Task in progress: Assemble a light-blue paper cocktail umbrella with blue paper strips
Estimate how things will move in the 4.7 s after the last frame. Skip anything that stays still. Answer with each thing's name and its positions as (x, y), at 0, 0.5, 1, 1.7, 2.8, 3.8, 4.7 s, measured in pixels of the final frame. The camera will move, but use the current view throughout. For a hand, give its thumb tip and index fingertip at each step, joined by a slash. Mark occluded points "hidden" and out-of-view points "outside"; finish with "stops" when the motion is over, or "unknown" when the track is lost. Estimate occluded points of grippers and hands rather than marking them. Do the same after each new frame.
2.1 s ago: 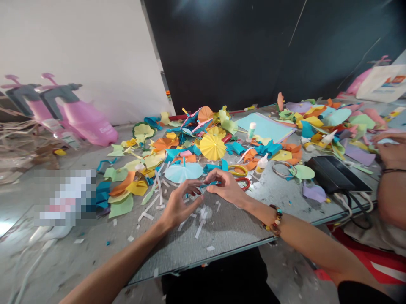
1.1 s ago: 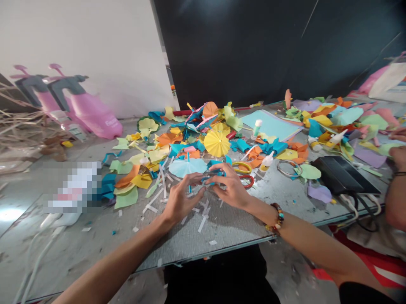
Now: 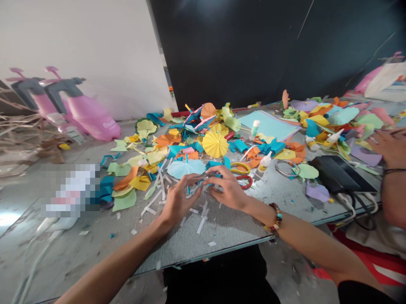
right hand: (212, 186)/(203, 185) (211, 187)/(201, 181) (208, 188)/(202, 184) (208, 188)/(202, 183) (205, 187)/(201, 184) (202, 185)/(205, 185) (203, 183)/(207, 183)

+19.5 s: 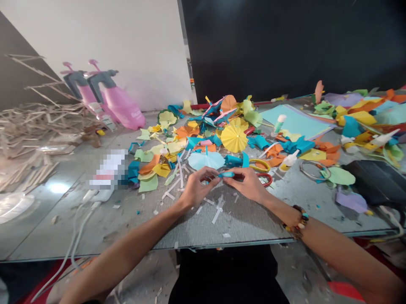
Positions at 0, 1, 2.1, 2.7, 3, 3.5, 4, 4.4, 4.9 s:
right hand: (224, 178)/(222, 179) (224, 177)/(224, 178) (222, 180)/(219, 176) (224, 178)/(220, 175) (223, 179)/(220, 176) (223, 178)/(218, 175) (227, 176)/(223, 177) (231, 175)/(225, 170) (228, 180)/(224, 172)

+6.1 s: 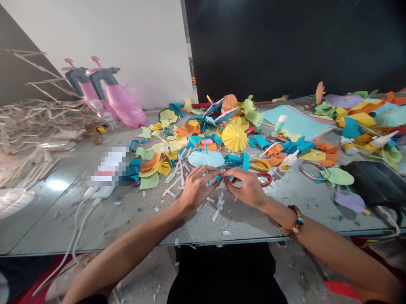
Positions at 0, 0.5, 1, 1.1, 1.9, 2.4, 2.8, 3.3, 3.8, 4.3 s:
left hand: (220, 179)/(223, 173) (218, 178)/(220, 172) (219, 178)/(220, 173) (219, 178)/(221, 173) (227, 192)/(226, 181) (224, 187)/(224, 179) (222, 183)/(223, 176) stops
right hand: (227, 180)/(221, 178) (226, 182)/(219, 180) (224, 185)/(216, 181) (224, 185)/(215, 181) (223, 184)/(224, 176) (227, 181)/(229, 172) (227, 179)/(232, 170) (227, 180)/(231, 174) (225, 180)/(228, 173) (226, 179)/(228, 174)

